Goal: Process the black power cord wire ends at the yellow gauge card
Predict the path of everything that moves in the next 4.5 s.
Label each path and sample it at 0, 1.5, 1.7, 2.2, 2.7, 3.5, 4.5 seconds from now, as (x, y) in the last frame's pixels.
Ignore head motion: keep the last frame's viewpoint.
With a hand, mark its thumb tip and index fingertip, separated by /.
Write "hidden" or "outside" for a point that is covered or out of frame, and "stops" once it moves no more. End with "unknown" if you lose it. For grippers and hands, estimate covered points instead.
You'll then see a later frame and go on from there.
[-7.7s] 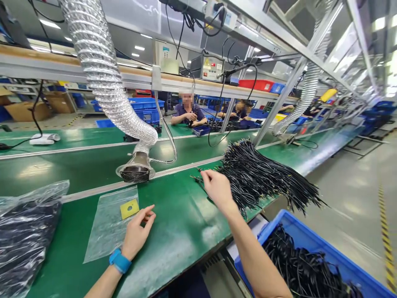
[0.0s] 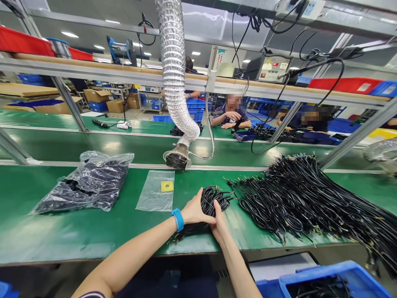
bundle of black power cords: (208, 207) (199, 211) (197, 210) (198, 209) (201, 204) (211, 193) (210, 191)
left hand: (214, 224)/(201, 188) (201, 210)/(216, 194) (203, 217)/(210, 189) (202, 213)/(204, 197) (202, 214)/(201, 196) (216, 185)/(211, 178) (229, 238)/(233, 231)
right hand: (213, 199)/(207, 197) (219, 187)/(229, 196) (212, 209)/(213, 212) (220, 182)/(219, 186) unknown

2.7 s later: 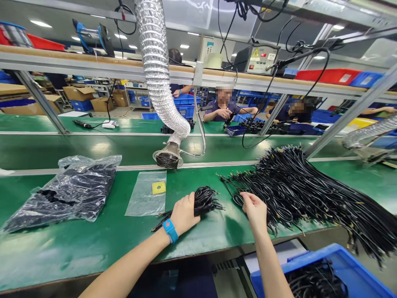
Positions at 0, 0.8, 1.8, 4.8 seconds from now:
bundle of black power cords: (194, 204) (205, 192) (204, 195) (204, 195)
left hand: (196, 214)/(195, 196) (209, 183)/(204, 175) (224, 235)/(227, 229) (225, 241)/(229, 230)

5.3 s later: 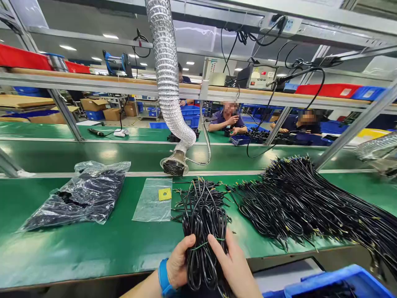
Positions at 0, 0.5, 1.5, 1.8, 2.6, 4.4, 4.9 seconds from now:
bundle of black power cords: (203, 236) (201, 237) (199, 249) (198, 238) (181, 223) (174, 231) (209, 213)
left hand: (195, 236)/(216, 244) (200, 242)/(211, 233) (184, 252)/(211, 258) (195, 255)/(207, 238) (169, 211)/(189, 204) (172, 232)/(171, 217) (215, 213)/(207, 198)
right hand: (209, 235)/(210, 223) (215, 252)/(210, 246) unknown

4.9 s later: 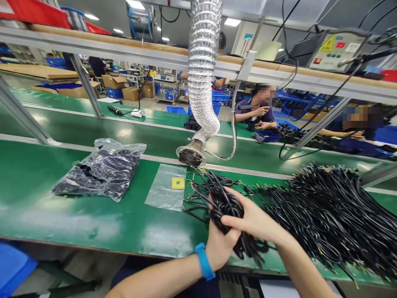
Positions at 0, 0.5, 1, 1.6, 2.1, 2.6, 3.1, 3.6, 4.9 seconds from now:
bundle of black power cords: (230, 215) (220, 203) (221, 196) (222, 188) (224, 191) stops
left hand: (239, 218)/(228, 198) (222, 223)/(218, 214) (229, 211)/(229, 218) (211, 217)/(212, 208) (180, 239)/(177, 209) (162, 235)/(162, 215) (101, 177)/(102, 180) (96, 183)/(100, 184) (173, 196)/(175, 194)
right hand: (220, 216)/(217, 185) (208, 224)/(227, 196) (223, 213)/(231, 197) (222, 204)/(231, 189) (205, 213)/(211, 199) (193, 195)/(194, 196) (183, 205)/(180, 199) (186, 206)/(184, 206) (185, 210)/(182, 216)

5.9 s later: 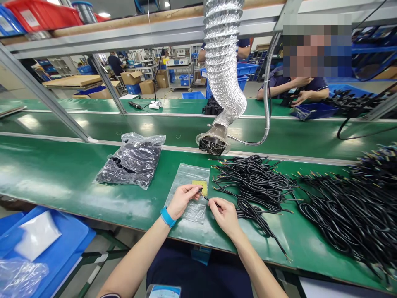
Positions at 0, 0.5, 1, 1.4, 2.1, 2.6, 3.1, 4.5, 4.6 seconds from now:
small black strain relief: (200, 190) (200, 192) (200, 193) (200, 193) (203, 196) (207, 201) (207, 204) (204, 221) (204, 221)
left hand: (200, 187)/(202, 187) (202, 190)/(203, 189) (201, 190)/(203, 190) (201, 190)/(202, 189) (204, 198)/(203, 192) (208, 201)/(210, 200) (206, 204)/(209, 202) (158, 187)/(160, 188) (134, 172)/(137, 173)
right hand: (210, 200)/(207, 207) (213, 198)/(210, 205) (213, 197)/(210, 206) (211, 198)/(207, 203) (209, 200)/(204, 199) (209, 200)/(206, 207) (211, 203)/(207, 207) (220, 188)/(219, 187) (216, 191)/(212, 188)

